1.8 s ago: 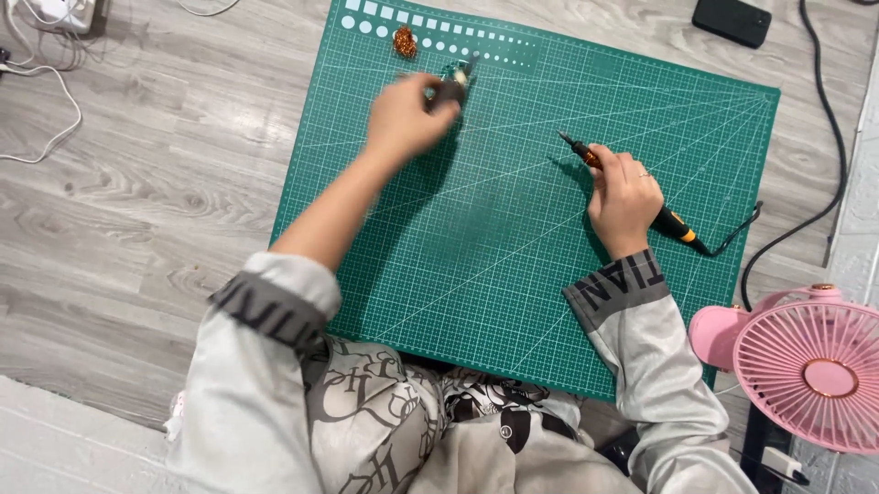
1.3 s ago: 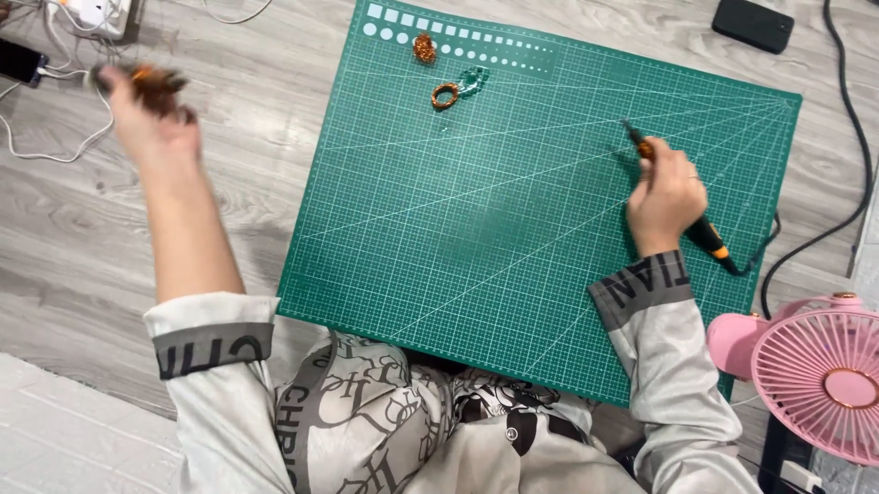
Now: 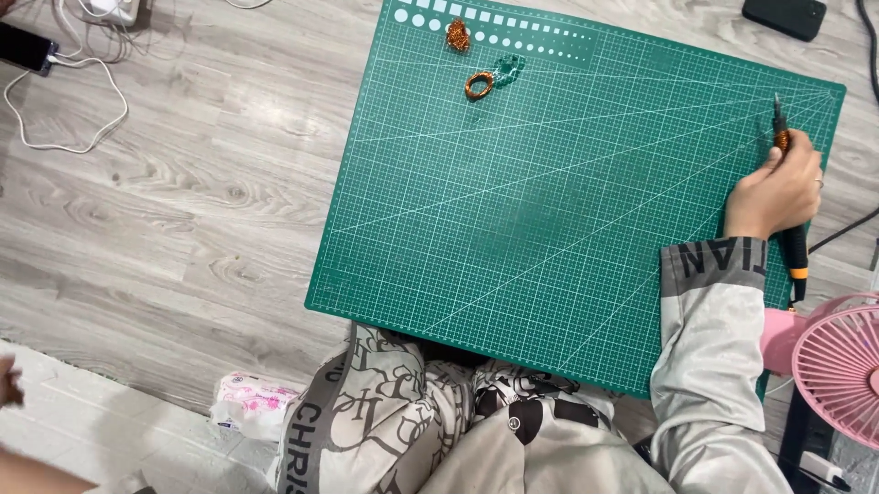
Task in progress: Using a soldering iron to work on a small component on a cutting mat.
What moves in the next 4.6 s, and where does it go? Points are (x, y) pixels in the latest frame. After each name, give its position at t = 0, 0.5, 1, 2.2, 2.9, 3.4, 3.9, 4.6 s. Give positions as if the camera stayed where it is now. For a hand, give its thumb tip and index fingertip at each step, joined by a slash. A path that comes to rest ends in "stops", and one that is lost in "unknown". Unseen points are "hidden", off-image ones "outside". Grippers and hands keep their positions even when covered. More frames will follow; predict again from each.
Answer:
black and orange soldering iron wrapped with copper wire: (788, 192) (783, 184) (789, 177) (782, 178) (782, 178) (783, 174) (787, 173) (784, 197)
motor armature with copper windings: hidden (323, 125) (423, 121) (438, 157) (435, 193) (435, 193) (435, 193) (427, 67)
right hand: (781, 156)/(792, 135) (772, 150)/(781, 126) (773, 141)/(788, 116) (768, 140)/(778, 117) (767, 140)/(778, 117) (768, 137)/(780, 114) (771, 141)/(781, 114) (765, 159)/(781, 134)

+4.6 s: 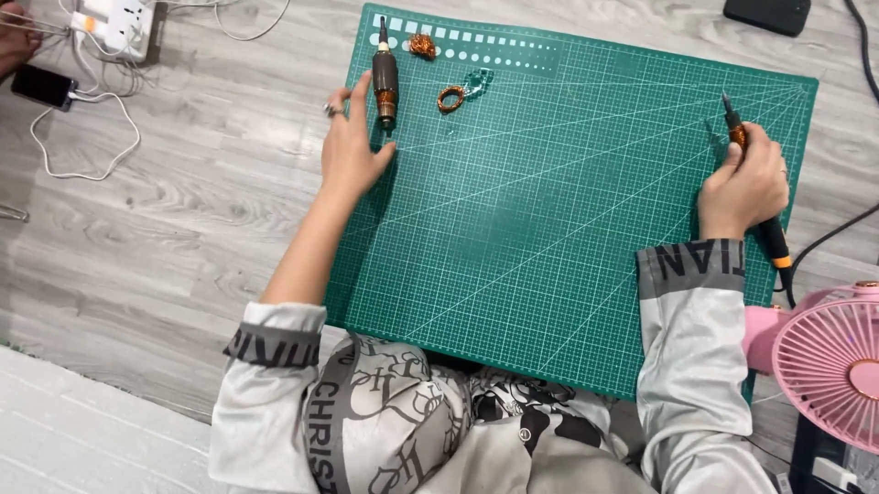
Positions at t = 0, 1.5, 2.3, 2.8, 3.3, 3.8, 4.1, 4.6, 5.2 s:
black and orange soldering iron wrapped with copper wire: (755, 189) (758, 200) (694, 232) (647, 240) (625, 237) (629, 234) (628, 245) (623, 261) (603, 229)
motor armature with copper windings: (385, 80) (411, 86) stops
left hand: (386, 147)/(366, 77) (279, 292)/(287, 287) (550, 263)/(550, 219) (591, 260)/(589, 223) (582, 247)/(581, 237) (586, 244)/(592, 220) (591, 255)/(597, 231) (585, 266)/(594, 242) (571, 225)/(567, 208)
right hand: (735, 152)/(748, 126) (736, 156)/(743, 132) (646, 209)/(639, 197) (610, 228)/(605, 221) (595, 231)/(587, 218) (610, 228)/(627, 203) (604, 254)/(620, 216) (595, 279)/(607, 243) (612, 249)/(610, 230)

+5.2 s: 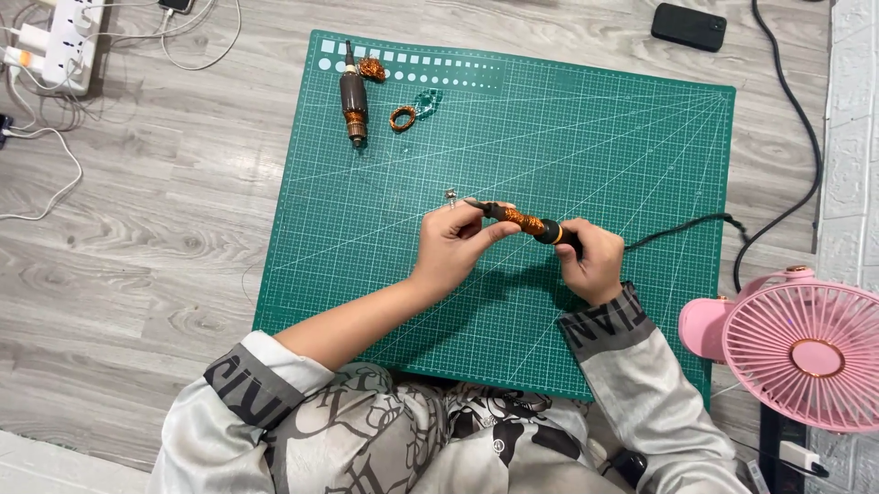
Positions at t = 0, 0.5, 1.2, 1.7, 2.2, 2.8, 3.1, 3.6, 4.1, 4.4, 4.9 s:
black and orange soldering iron wrapped with copper wire: (544, 229) (550, 244) (543, 230) (534, 221) (551, 224) (558, 246) (535, 204) (537, 220) (558, 241) (562, 266) (537, 238)
left hand: (512, 226)/(508, 210) (527, 242)/(521, 221) (519, 222)/(519, 200) (504, 207)/(502, 194) (511, 210)/(512, 198) (530, 237)/(536, 216) (490, 193)/(488, 180) (508, 204)/(509, 198) (534, 251)/(541, 229) (507, 272)/(508, 260) (479, 225)/(490, 223)
right hand: (553, 248)/(553, 232) (533, 256)/(554, 258) (559, 240)/(555, 259) (538, 239)/(562, 224) (565, 238)/(558, 230) (547, 265)/(554, 259) (550, 228)/(567, 215) (552, 241)/(560, 234) (555, 240)/(557, 238) (555, 256)/(569, 252) (535, 248)/(558, 231)

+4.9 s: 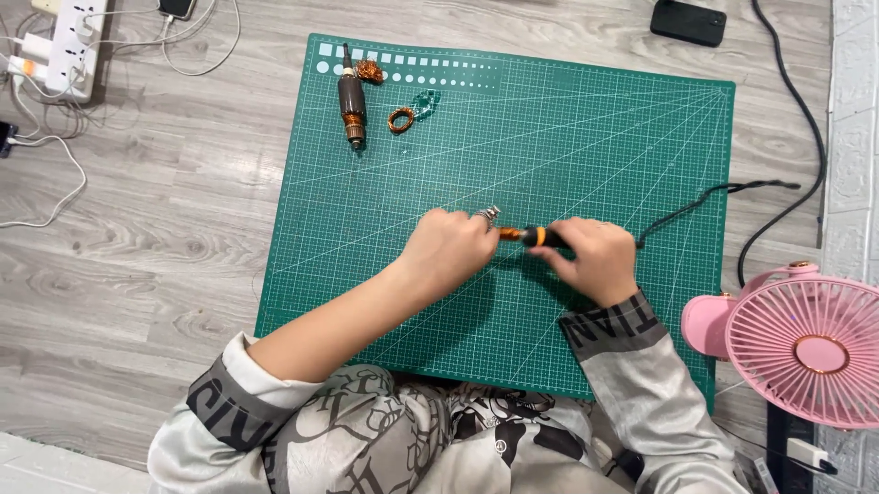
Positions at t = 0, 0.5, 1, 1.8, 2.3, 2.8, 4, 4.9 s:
black and orange soldering iron wrapped with copper wire: (536, 237) (574, 223) (526, 251) (541, 251) (544, 227) (555, 242) (553, 238) (540, 230)
left hand: (477, 225)/(488, 224) (496, 227)/(505, 233) (462, 214)/(467, 215) (473, 241)/(476, 241) (461, 226)/(472, 225) (497, 241)/(504, 245) (489, 241)/(495, 252) (473, 223)/(476, 223)
right hand: (533, 248)/(556, 230) (562, 237)/(584, 224) (526, 256)/(548, 238) (535, 264)/(556, 244) (537, 236)/(562, 228) (553, 258)/(565, 238) (551, 253)/(568, 237) (538, 241)/(567, 228)

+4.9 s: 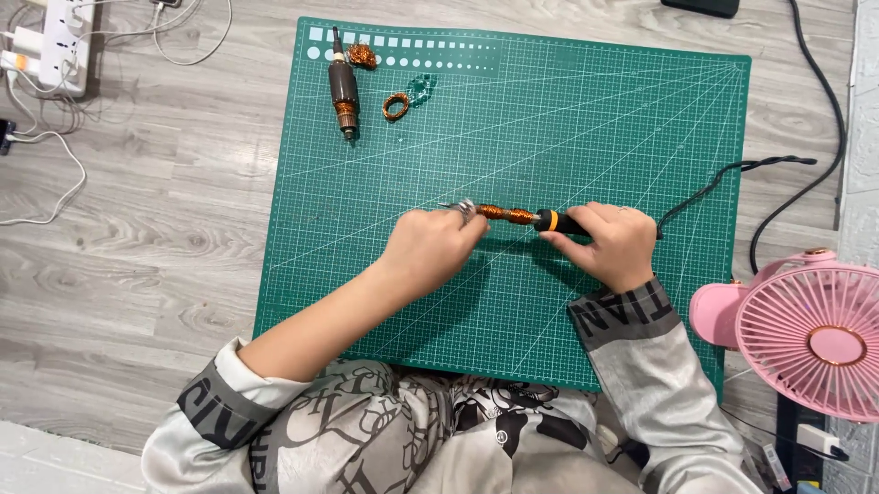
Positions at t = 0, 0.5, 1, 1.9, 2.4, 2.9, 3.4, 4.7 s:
black and orange soldering iron wrapped with copper wire: (545, 221) (535, 237) (554, 215) (542, 254) (533, 244) (563, 206) (559, 210) (539, 242)
left hand: (473, 218)/(476, 217) (466, 198)/(468, 203) (478, 218)/(488, 215) (460, 246)/(456, 246) (451, 219)/(450, 213) (488, 231)/(487, 237) (491, 239)/(495, 242) (482, 240)/(473, 238)
right hand: (544, 233)/(574, 217) (534, 247)/(560, 227) (546, 230)/(576, 215) (541, 264)/(564, 243) (533, 255)/(563, 239) (554, 218)/(584, 219) (553, 221)/(578, 223) (536, 250)/(574, 247)

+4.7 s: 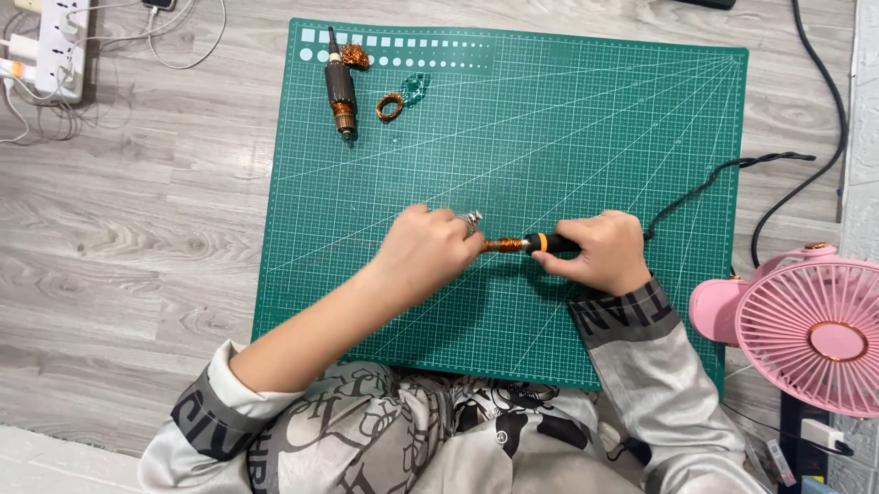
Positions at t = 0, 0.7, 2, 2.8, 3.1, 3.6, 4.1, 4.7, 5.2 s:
black and orange soldering iron wrapped with copper wire: (536, 243) (559, 218) (562, 207) (529, 249) (548, 217) (554, 219) (534, 249) (554, 214) (558, 216)
left hand: (478, 242)/(469, 240) (477, 228)/(484, 225) (474, 229)/(481, 237) (460, 232)/(462, 230) (469, 222)/(484, 213) (483, 228)/(497, 241) (456, 242)/(451, 237) (474, 232)/(474, 226) (468, 229)/(468, 265)
right hand: (533, 251)/(571, 246) (551, 229)/(582, 228) (557, 219)/(585, 224) (527, 256)/(562, 245) (541, 224)/(578, 226) (544, 233)/(576, 223) (532, 256)/(565, 239) (543, 225)/(584, 218) (547, 228)/(585, 218)

